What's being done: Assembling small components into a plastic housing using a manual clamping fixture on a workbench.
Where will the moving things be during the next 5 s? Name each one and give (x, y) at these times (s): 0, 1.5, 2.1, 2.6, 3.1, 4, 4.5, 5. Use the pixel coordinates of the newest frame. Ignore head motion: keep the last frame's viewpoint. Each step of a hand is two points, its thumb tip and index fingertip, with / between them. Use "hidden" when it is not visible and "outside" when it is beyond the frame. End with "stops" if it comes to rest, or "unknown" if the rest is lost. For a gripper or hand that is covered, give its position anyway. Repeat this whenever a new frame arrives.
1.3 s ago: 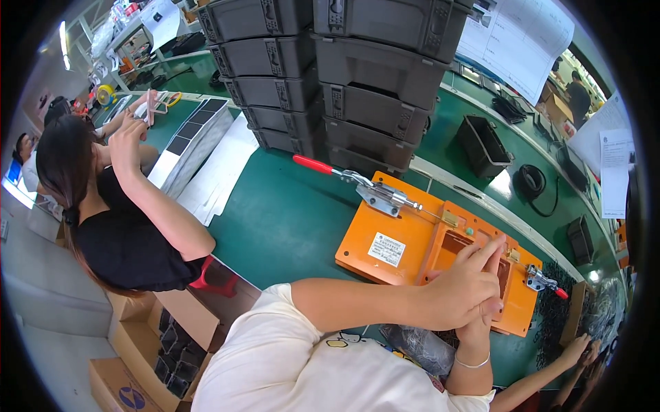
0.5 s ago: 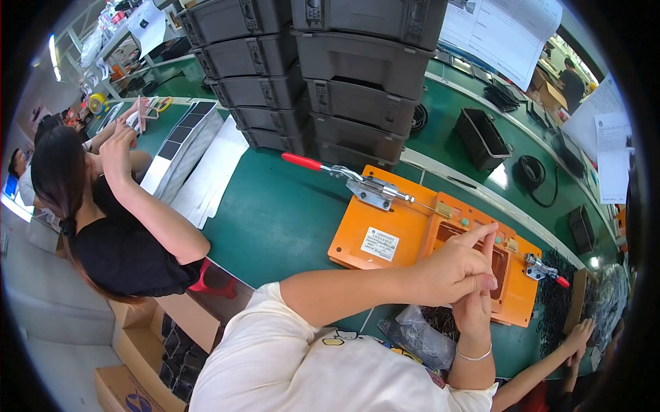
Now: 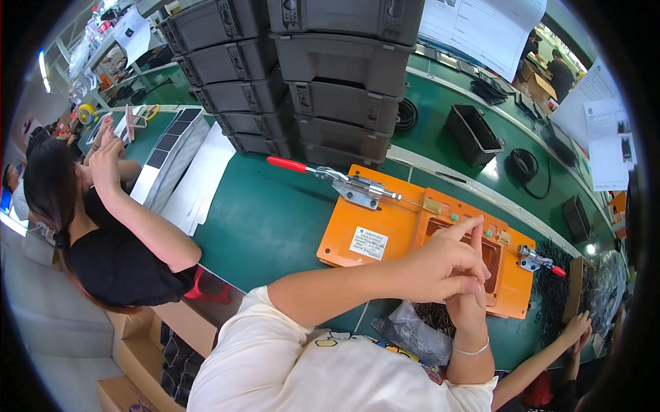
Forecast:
dark gray plastic housing: hidden hidden hidden outside outside (478, 241) (468, 255) (468, 255)
small gray plastic latch: hidden hidden hidden hidden hidden (550, 308) (526, 296) (485, 278)
left hand: (474, 292)/(476, 287) (472, 286)/(471, 281) (470, 280)/(470, 273) outside outside (463, 277)/(464, 269) (478, 290)/(483, 270) (441, 264)/(450, 253)
right hand: (472, 277)/(473, 225) (469, 271)/(469, 227) (467, 269)/(474, 223) (461, 278)/(454, 231) (536, 282)/(545, 273) (557, 306)/(551, 303) (535, 287)/(516, 279) (478, 278)/(469, 260)

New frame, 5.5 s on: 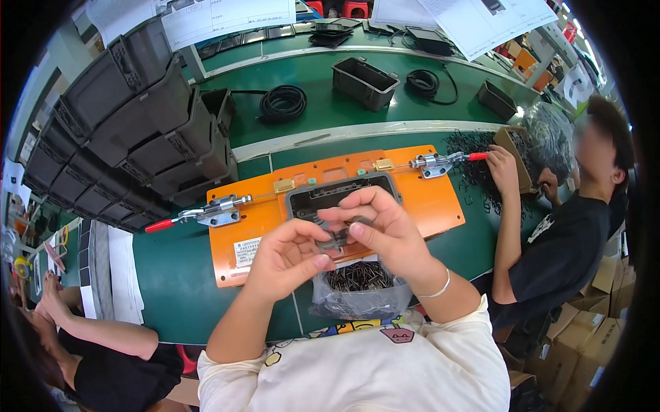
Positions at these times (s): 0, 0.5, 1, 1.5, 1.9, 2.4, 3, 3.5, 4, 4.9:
small gray plastic latch: (354, 226) (338, 240) (367, 160) stops
small gray plastic latch: (328, 243) (321, 235) (314, 228) (315, 222) (299, 169) (300, 175) stops
left hand: (321, 255)/(322, 238) (333, 257)/(334, 247) (320, 239)/(315, 219) (314, 234)/(310, 220) (299, 170)/(294, 167) (302, 181)/(298, 174) (296, 178)/(303, 159) (339, 296)/(340, 291) (307, 248)/(308, 239) (348, 202)/(339, 177)
right hand: (353, 225)/(345, 204) (346, 242)/(341, 224) (369, 158)/(370, 156) (372, 163)/(378, 144) (350, 262)/(354, 234) (352, 261)/(358, 234) (366, 203)/(371, 168) (375, 291)/(369, 286) (401, 161)/(401, 158) (479, 150)/(482, 152)

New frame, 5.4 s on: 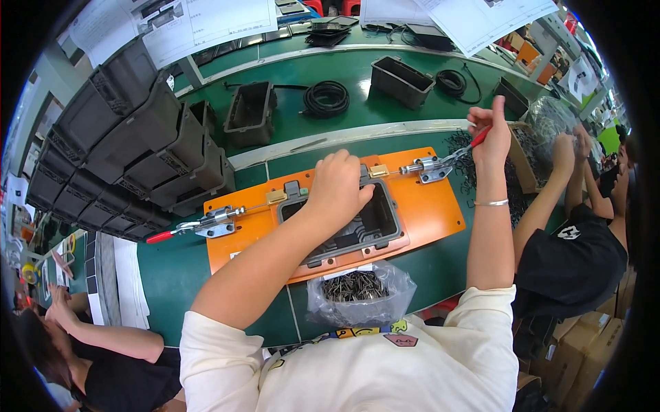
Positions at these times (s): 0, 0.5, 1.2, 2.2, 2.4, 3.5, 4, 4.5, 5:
dark gray plastic housing: (345, 221) (346, 222) (344, 222) (343, 221) (343, 221) (319, 193) (355, 83) (338, 76) (338, 76)
dark gray plastic housing: (251, 111) (251, 111) (251, 111) (251, 111) (251, 111) (251, 111) (251, 111) (258, 99) (337, 183)
red-handled toggle clamp: (450, 160) (429, 156) (452, 163) stops
red-handled toggle clamp: (196, 226) (196, 226) (202, 226) (209, 217) (200, 225) (194, 227) stops
left hand: (367, 189)/(354, 176) (364, 208)/(350, 180) (134, 234)/(142, 226) (192, 185)/(185, 196) (167, 221)/(163, 236) (274, 202)/(264, 203) (300, 207)/(283, 203) (303, 204)/(285, 190) (322, 256)/(252, 182)
right hand: (496, 98)/(479, 111) (408, 132)/(409, 126) (298, 197)/(301, 180) (326, 175)/(340, 161) (397, 211)/(419, 202) (377, 214)/(384, 200) (374, 82)/(374, 92) (299, 110)/(300, 105) (300, 258)/(292, 223)

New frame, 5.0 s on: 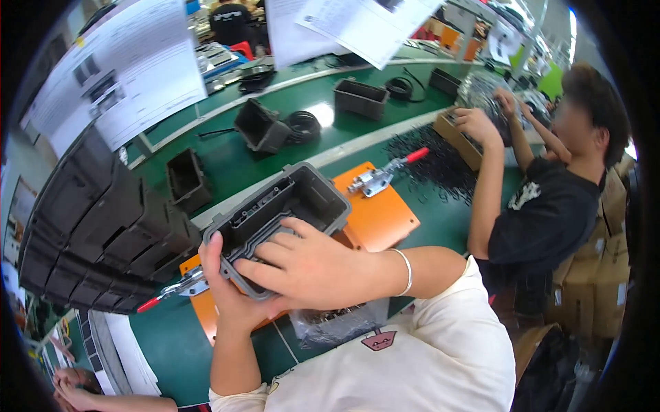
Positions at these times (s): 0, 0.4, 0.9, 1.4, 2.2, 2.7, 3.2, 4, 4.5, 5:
dark gray plastic housing: (276, 227) (312, 246) (307, 250) (299, 248) (295, 249) (302, 252) (303, 251) stops
small gray plastic latch: hidden hidden hidden hidden (321, 256) (312, 196) (308, 203) stops
left hand: (293, 288)/(217, 239) (288, 310)/(251, 251) (286, 316)/(256, 260) (275, 305)/(253, 258) (321, 265)/(313, 256) (339, 270)/(306, 232) (341, 269)/(307, 232) (298, 258)/(286, 238) (304, 260)/(288, 242) (304, 257)/(285, 234)
right hand: (275, 294)/(259, 266) (320, 288)/(305, 278) (427, 186)/(434, 181) (430, 178)/(435, 178) (339, 264)/(329, 254) (317, 188)/(313, 183) (313, 203)/(313, 196) (355, 312)/(348, 309) (341, 248)/(341, 247) (340, 186)/(335, 175)

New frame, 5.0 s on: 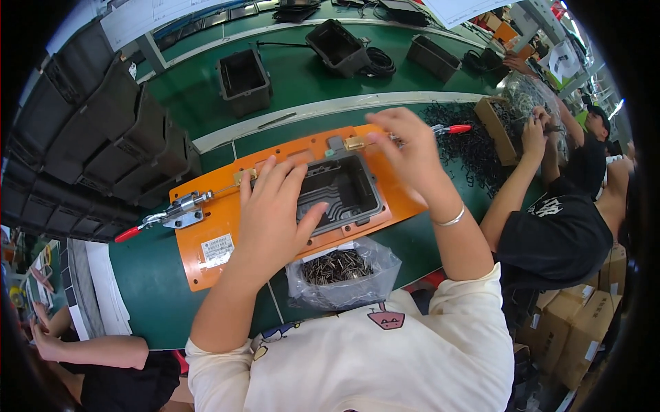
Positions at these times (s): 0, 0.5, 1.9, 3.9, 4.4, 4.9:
dark gray plastic housing: (244, 82) (244, 82) (258, 71) (258, 120) stops
red-handled toggle clamp: (438, 131) (423, 135) (431, 136) stops
left hand: (318, 204)/(302, 172) (341, 164)/(325, 151) (334, 222)/(310, 187) unknown
right hand: (375, 135)/(372, 121) (487, 108)/(472, 108) (248, 107)/(264, 90) (321, 233)/(331, 215) (322, 237)/(333, 218) (456, 156)/(455, 156)

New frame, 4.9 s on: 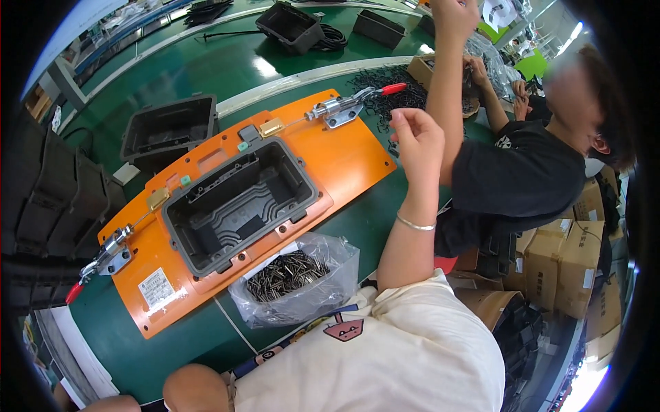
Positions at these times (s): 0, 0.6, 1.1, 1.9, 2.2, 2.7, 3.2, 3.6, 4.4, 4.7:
small gray plastic latch: (394, 148) (378, 164) (355, 185) (194, 256) (221, 132) (167, 157) (170, 186) (180, 186) (160, 188) (160, 188)
right hand: (391, 118)/(390, 118) (392, 145)/(387, 138) (349, 201)/(358, 150) (205, 259)/(195, 234) (225, 144)/(225, 132) (175, 153)/(178, 143) (180, 181)/(182, 171) (187, 182)/(185, 159) (299, 289)/(281, 272) (310, 290)/(300, 285)

